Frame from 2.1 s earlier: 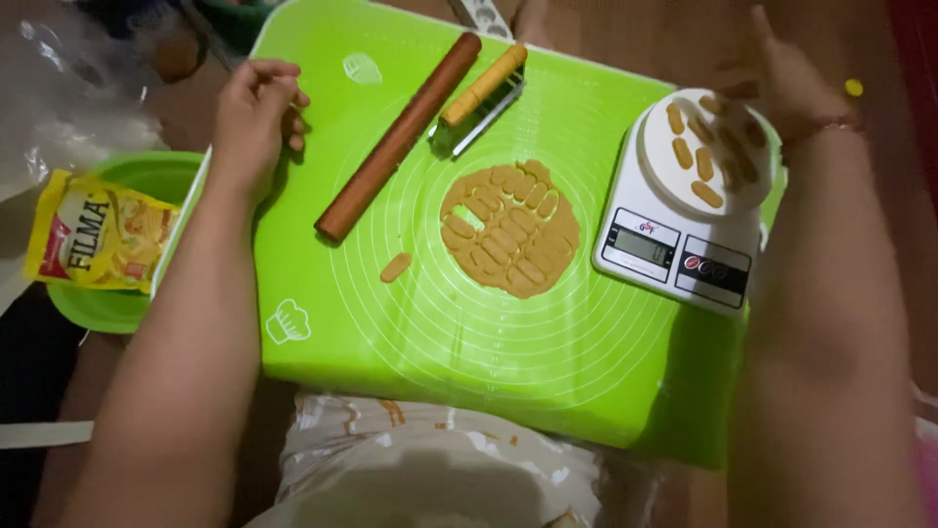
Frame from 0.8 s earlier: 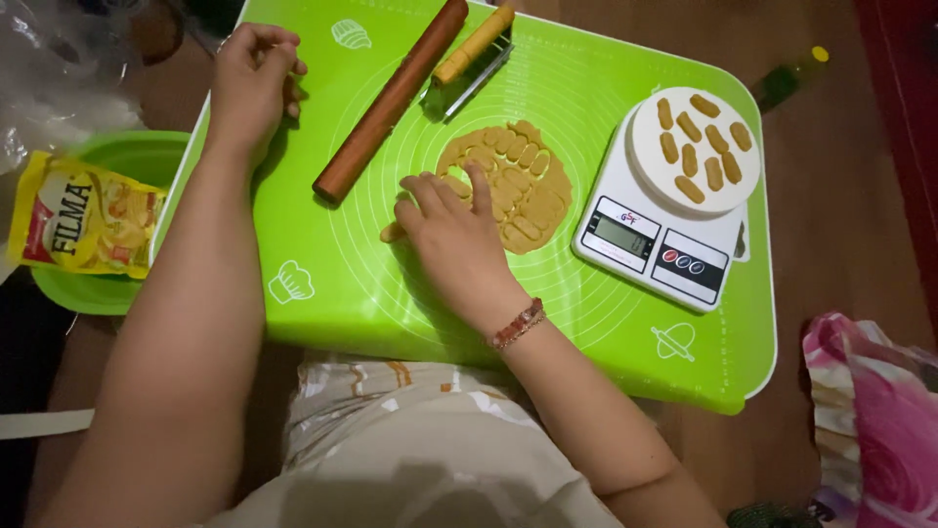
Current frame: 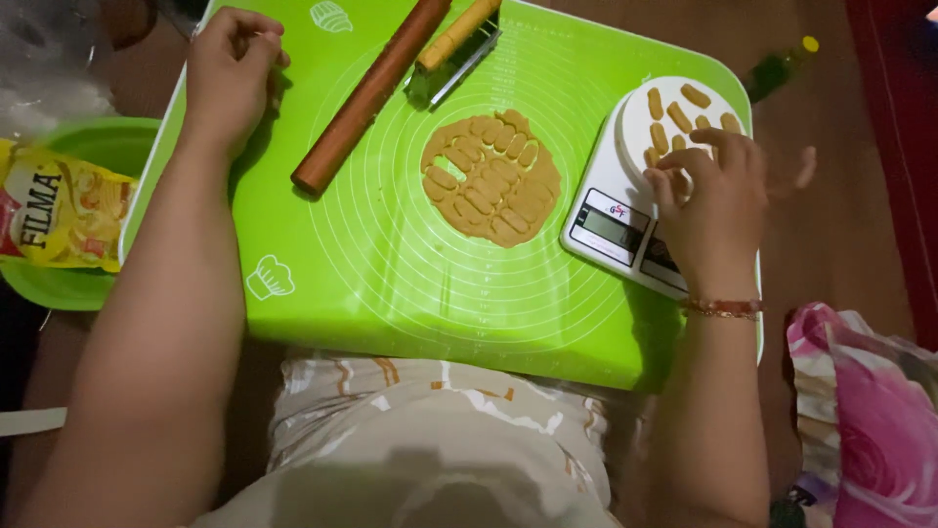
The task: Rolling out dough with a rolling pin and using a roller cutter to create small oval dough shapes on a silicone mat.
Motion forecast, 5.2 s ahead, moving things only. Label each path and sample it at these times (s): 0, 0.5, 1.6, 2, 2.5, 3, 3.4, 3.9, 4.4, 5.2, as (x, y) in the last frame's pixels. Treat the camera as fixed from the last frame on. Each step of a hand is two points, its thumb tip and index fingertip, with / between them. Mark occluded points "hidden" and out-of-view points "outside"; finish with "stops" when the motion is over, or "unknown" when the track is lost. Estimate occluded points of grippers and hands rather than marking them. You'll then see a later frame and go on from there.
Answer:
oval dough piece: (532, 197) (629, 180) (629, 180) (635, 183) (655, 171) (695, 110) (686, 156) (691, 151) (694, 166) (715, 157)
right hand: (654, 180)/(668, 176) (684, 198)/(692, 182) (629, 185)/(622, 174) (638, 178)/(637, 171) (645, 186)/(635, 172) (709, 112)/(718, 103) (697, 154)/(699, 145) (690, 163)/(695, 159) (697, 178)/(694, 175) (705, 174)/(720, 158)

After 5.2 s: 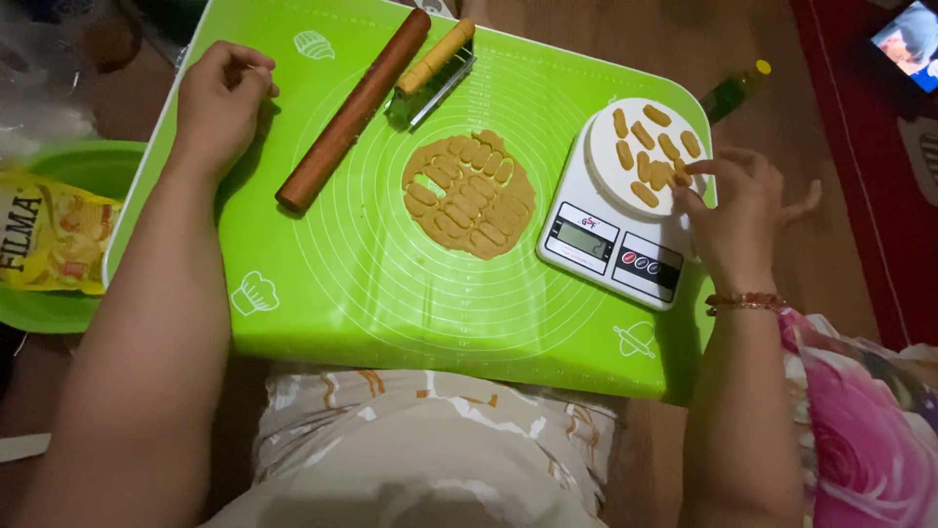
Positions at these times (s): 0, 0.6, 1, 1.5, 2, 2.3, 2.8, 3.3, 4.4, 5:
oval dough piece: (422, 194) (422, 194) (422, 194) (422, 194) (422, 194) (422, 194) (422, 194) (422, 194) hidden (516, 192)
right hand: (672, 194)/(685, 179) (674, 183)/(686, 170) (675, 173)/(685, 162) (693, 250)/(703, 239) (584, 260)/(579, 237) (559, 197)/(561, 173) (672, 183)/(655, 170) (700, 176)/(686, 157) (419, 200)/(421, 196) (522, 177)/(533, 164)

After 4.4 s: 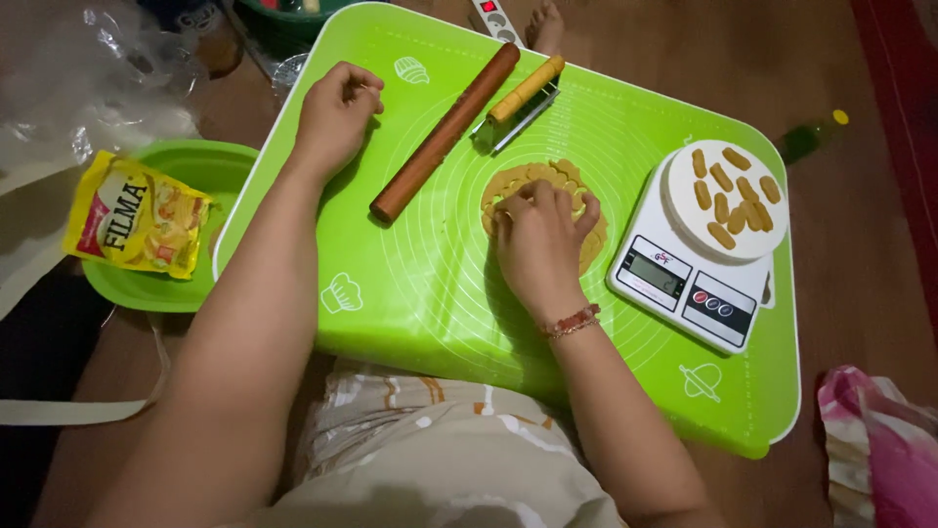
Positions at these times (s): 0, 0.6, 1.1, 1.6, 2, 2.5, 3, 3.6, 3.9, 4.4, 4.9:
oval dough piece: hidden (592, 218) (686, 215) (686, 226) (694, 200) (666, 213) (673, 221) (696, 195) (684, 209) stops
left hand: (369, 90)/(375, 88) (368, 92)/(371, 89) (370, 92)/(372, 89) (370, 93)/(373, 90) (368, 91)/(370, 89) (631, 251)/(656, 167) (644, 275)/(662, 190) (442, 143)/(449, 81) (394, 123)/(405, 91) (274, 50)/(282, 43) (286, 72)/(279, 60)
right hand: (502, 219)/(503, 215) (603, 205)/(615, 194) (688, 223)/(704, 209) (677, 236)/(696, 218) (700, 199)/(702, 196) (700, 215)/(671, 201) (701, 216)/(655, 197) (701, 192)/(697, 196) (683, 200)/(687, 208) (928, 180)/(915, 173) (748, 227)/(744, 216)

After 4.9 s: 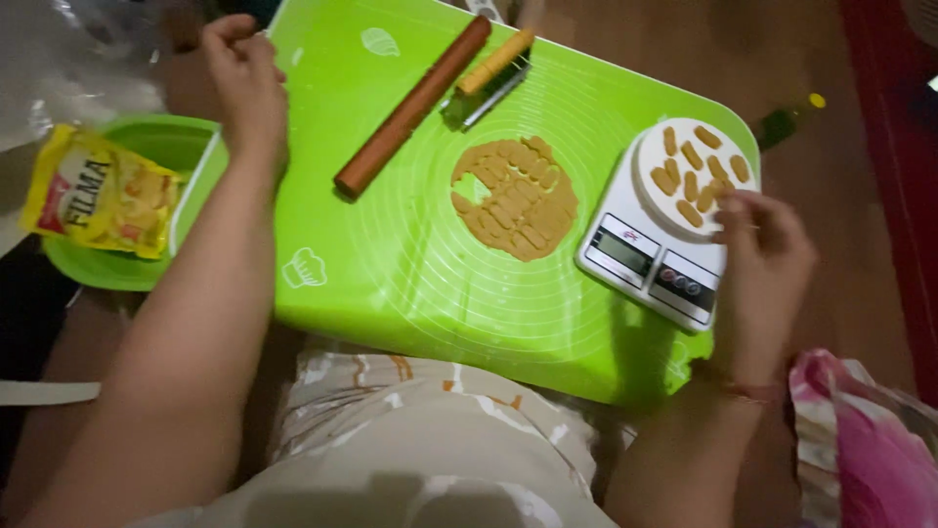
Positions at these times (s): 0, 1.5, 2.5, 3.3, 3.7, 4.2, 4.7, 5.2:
left hand: (251, 38)/(243, 25) (280, 45)/(276, 30) (283, 50)/(279, 35) (287, 52)/(286, 40) (289, 53)/(287, 41) stops
right hand: (720, 209)/(717, 198) (572, 172)/(559, 169) (551, 156)/(516, 141) (562, 164)/(559, 170) (558, 174)/(547, 163) (554, 174)/(541, 170) (550, 179)/(542, 172) (541, 169)/(548, 171)

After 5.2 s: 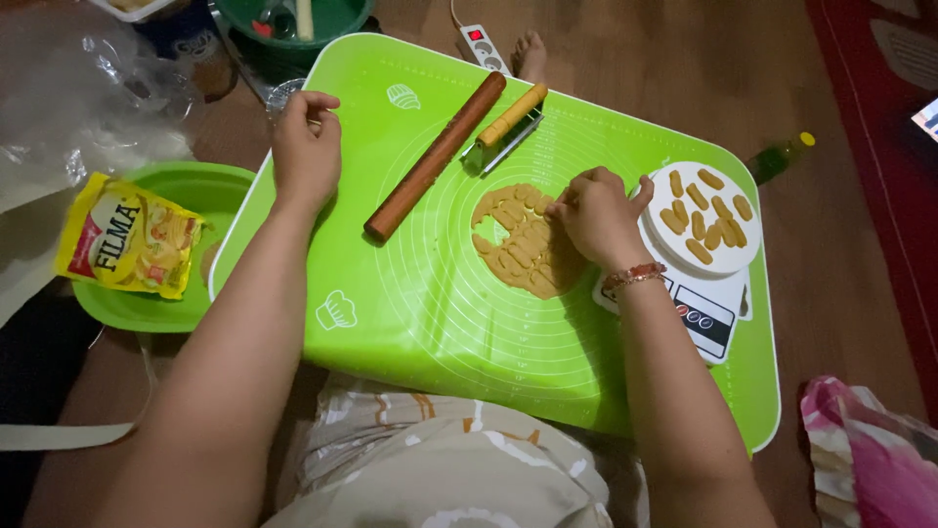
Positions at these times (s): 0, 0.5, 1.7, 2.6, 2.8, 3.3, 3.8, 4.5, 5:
oval dough piece: (547, 204) (547, 204) (547, 204) hidden hidden hidden (538, 195) (592, 220) (616, 236)
left hand: (330, 113)/(331, 105) (331, 114)/(332, 105) (323, 111)/(324, 101) (327, 113)/(328, 104) (330, 112)/(331, 104) (330, 116)/(332, 109) (329, 117)/(332, 108) (583, 234)/(585, 224) (637, 252)/(628, 239)
right hand: (559, 206)/(565, 207) (557, 209)/(567, 210) (600, 189)/(598, 183) (550, 201)/(545, 193) (552, 201)/(549, 198) (556, 196)/(550, 190) (557, 190)/(548, 186) (604, 254)/(606, 222) (630, 272)/(650, 243)

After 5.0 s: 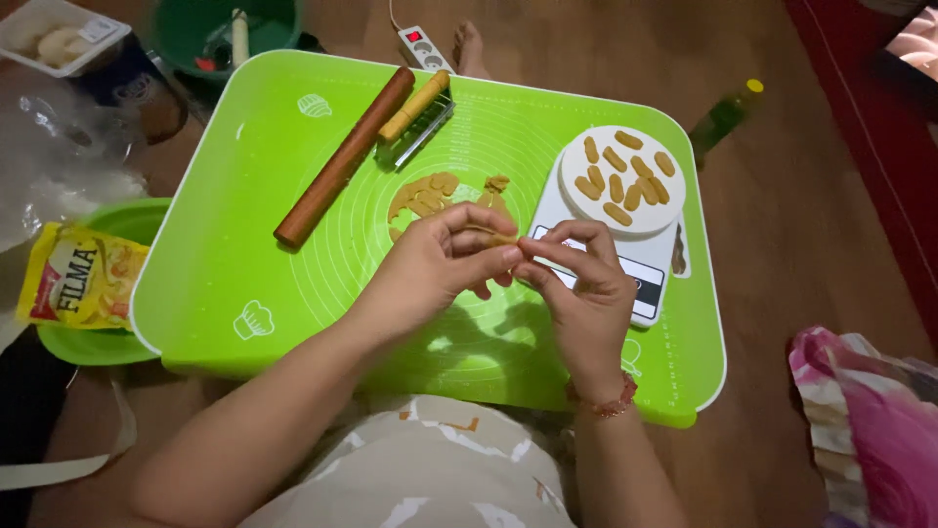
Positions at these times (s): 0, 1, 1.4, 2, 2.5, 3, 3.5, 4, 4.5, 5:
oval dough piece: (498, 236) (502, 264) (476, 277) (650, 174) (619, 161) (616, 160) (616, 160) (619, 161) (609, 152) (609, 152)
left hand: (511, 252)/(511, 238) (436, 210)/(491, 221) (417, 227)/(468, 226) (271, 239)/(264, 213) (269, 254)/(257, 229) (273, 251)/(265, 229) (275, 250)/(273, 233) stops
right hand: (519, 272)/(528, 240) (493, 286)/(500, 244) (482, 296)/(481, 263) (664, 173)/(664, 167) (619, 160)/(627, 150) (653, 163)/(654, 150) (658, 168)/(647, 161) (663, 166)/(638, 157) (632, 145)/(628, 129) (473, 196)/(459, 188)

